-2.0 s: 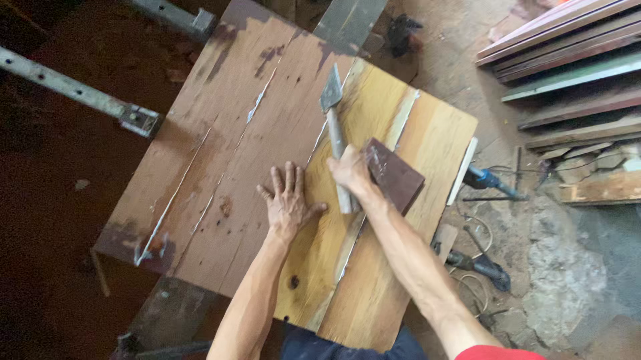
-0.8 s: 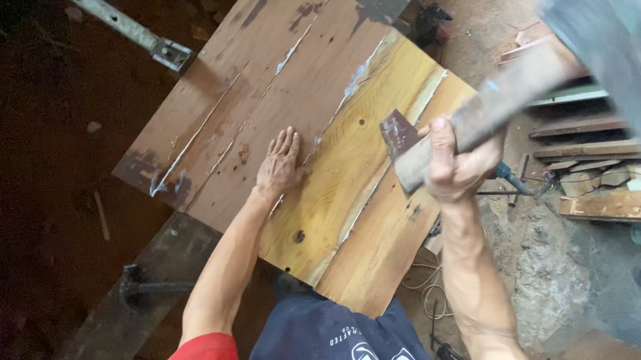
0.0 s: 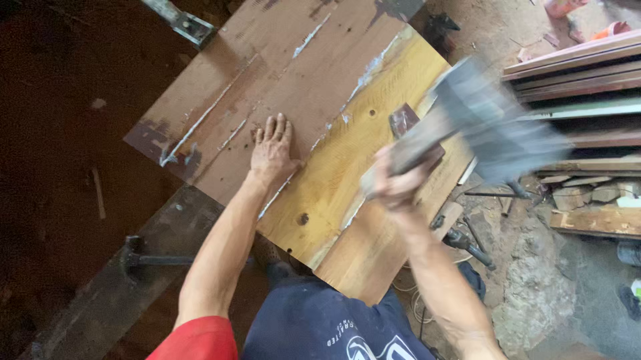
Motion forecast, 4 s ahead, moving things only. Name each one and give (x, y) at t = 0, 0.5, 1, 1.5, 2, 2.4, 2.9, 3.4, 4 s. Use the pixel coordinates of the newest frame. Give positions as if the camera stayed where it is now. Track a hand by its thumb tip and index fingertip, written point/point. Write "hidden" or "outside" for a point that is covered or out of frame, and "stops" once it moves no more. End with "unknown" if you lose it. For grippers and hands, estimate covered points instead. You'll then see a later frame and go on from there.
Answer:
hatchet with wooden handle: (446, 125) (341, 170) (340, 189) (318, 186) (318, 186) (318, 186) (298, 171) (336, 208) (328, 192)
dark brown tapered wood block: (409, 125) (409, 125) (409, 125) (409, 125) (336, 180) (182, 232) stops
black metal claw bar: (160, 260) (160, 260) (160, 260) (160, 260) (190, 244) (174, 271) (137, 279) stops
left hand: (300, 165)/(286, 117) (287, 167)/(262, 153) (264, 211)/(256, 211) (267, 225)/(253, 225) (258, 229)/(241, 236) (226, 278)/(228, 275) (203, 303)/(180, 310) (264, 192)/(262, 195) (262, 197)/(261, 201)
right hand: (380, 158)/(396, 141) (344, 191)/(353, 180) (348, 204)/(356, 190) (368, 155)/(386, 137) (338, 196)/(350, 150) (201, 261)/(192, 214) (297, 189)/(314, 160) (334, 221)/(337, 195) (342, 206)/(346, 186)

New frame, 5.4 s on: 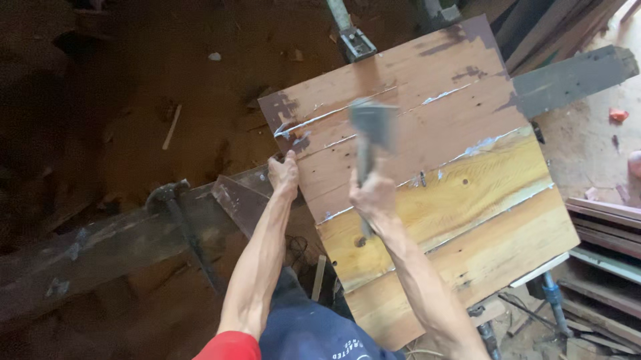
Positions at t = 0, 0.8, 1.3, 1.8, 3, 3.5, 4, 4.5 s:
hatchet with wooden handle: (367, 158) (552, 47) (394, 102) (584, 58) (550, 206) (466, 218) outside (495, 217)
left hand: (291, 153)/(274, 159) (292, 156)/(279, 154) (294, 155)/(279, 155) (340, 152)/(340, 133) (362, 192)/(344, 144) (364, 194)/(354, 142) (381, 217)/(384, 174) (379, 218)/(381, 177)
right hand: (354, 172)/(370, 160) (476, 84)/(494, 84) (378, 125)/(393, 116) (525, 82)/(544, 77) (502, 222)/(512, 221) (431, 225)/(445, 225) (579, 235)/(609, 240) (452, 228)/(465, 221)

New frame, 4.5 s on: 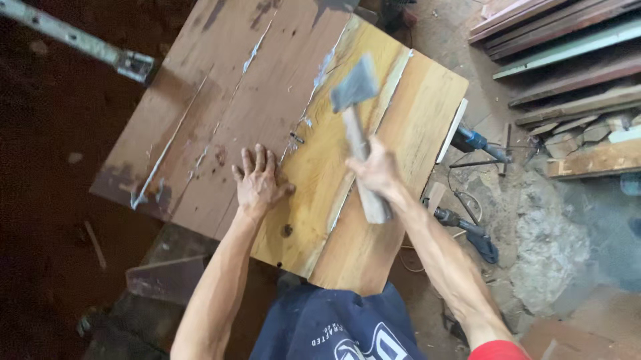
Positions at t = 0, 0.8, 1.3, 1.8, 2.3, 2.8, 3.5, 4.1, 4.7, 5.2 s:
hatchet with wooden handle: (358, 135) (377, 111) (405, 179) (382, 209) (375, 236) (463, 122) (405, 24) (336, 113) (331, 77) (312, 127)
left hand: (292, 189)/(268, 151) (299, 185)/(277, 145) (319, 208)/(309, 170) (329, 222)/(318, 188) (307, 264)/(306, 258) (302, 240)/(295, 244) (299, 243)/(290, 250) (300, 247)/(280, 260) (314, 152)/(280, 130) (305, 156)/(286, 136)
right hand: (348, 158)/(359, 141) (342, 146)/(361, 129) (392, 208)/(407, 192) (380, 232)/(391, 215) (376, 263)/(382, 242) (423, 186)/(439, 155) (382, 111)/(393, 85) (342, 139)/(346, 118) (333, 90)/(339, 58) (310, 146)/(306, 139)

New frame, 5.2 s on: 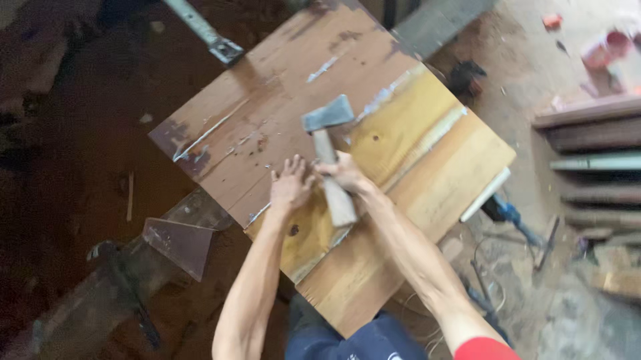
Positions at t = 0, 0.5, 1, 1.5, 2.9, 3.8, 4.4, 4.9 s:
hatchet with wooden handle: (327, 155) (308, 169) stops
grey clamp screw with sliding handle: (469, 284) (469, 284) (458, 285) (464, 292) (458, 302) (479, 299) (485, 300) (487, 299)
left hand: (314, 178)/(303, 158) (380, 251)/(379, 235) (451, 282)/(461, 263) (465, 277)/(466, 277) (431, 274)/(432, 271) (456, 287)/(457, 283) (470, 289)/(466, 289) (468, 289)/(464, 290)
right hand: (317, 168)/(318, 163) (455, 245)/(459, 240) (463, 276)/(477, 265) (483, 260)/(477, 263) (471, 315)/(481, 313) outside (525, 327)/(523, 339) (534, 318)/(532, 333)

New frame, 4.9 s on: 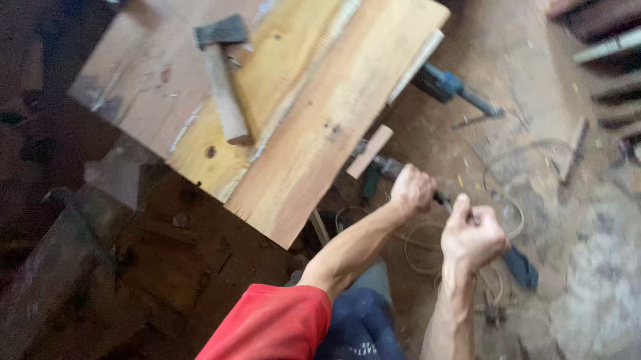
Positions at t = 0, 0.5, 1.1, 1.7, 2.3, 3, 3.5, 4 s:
grey clamp screw with sliding handle: (437, 197) (433, 211) (415, 198) (421, 188) (413, 190) stops
left hand: (425, 194)/(421, 197) (423, 204)/(419, 205) (413, 200)/(413, 191) (426, 186)/(428, 186) (378, 207)/(407, 173) (408, 206)/(417, 182) (418, 202)/(418, 182) (417, 194)/(415, 180)
right hand: (465, 198)/(465, 216) (508, 155)/(503, 164) (471, 117)/(479, 125) (450, 147)/(460, 148) (440, 162)/(451, 165) (452, 136)/(459, 144) (436, 145)/(441, 151) (420, 152)/(430, 159)

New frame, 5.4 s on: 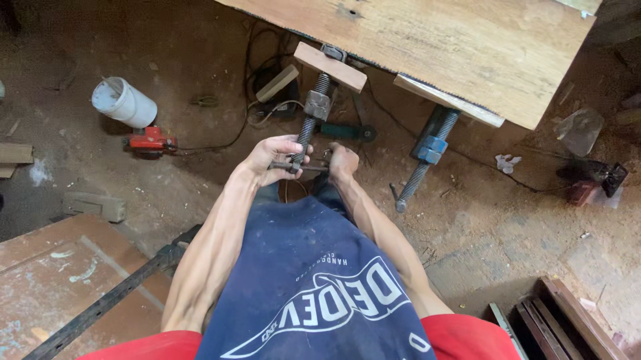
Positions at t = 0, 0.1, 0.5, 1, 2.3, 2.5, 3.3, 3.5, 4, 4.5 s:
grey clamp screw with sliding handle: (302, 147) (301, 147) (305, 145) (295, 149) (287, 147) (285, 154) (292, 163) (289, 165) (285, 166) (283, 150)
left hand: (297, 148)/(305, 145) (297, 148)/(305, 145) (304, 150)/(309, 145) (304, 136)/(305, 149) (320, 171)/(318, 174) (323, 175)/(321, 179) (320, 200)/(320, 202) (315, 192)/(316, 196) (305, 185)/(299, 188) (304, 169)/(311, 182)
right hand: (333, 145)/(330, 151) (331, 144)/(328, 150) (328, 142)/(323, 150) (300, 172)/(307, 159) (244, 139)/(239, 153) (265, 150)/(251, 162) (294, 167)/(279, 172) (301, 173)/(286, 178) (325, 182)/(308, 190) (281, 143)/(277, 164)

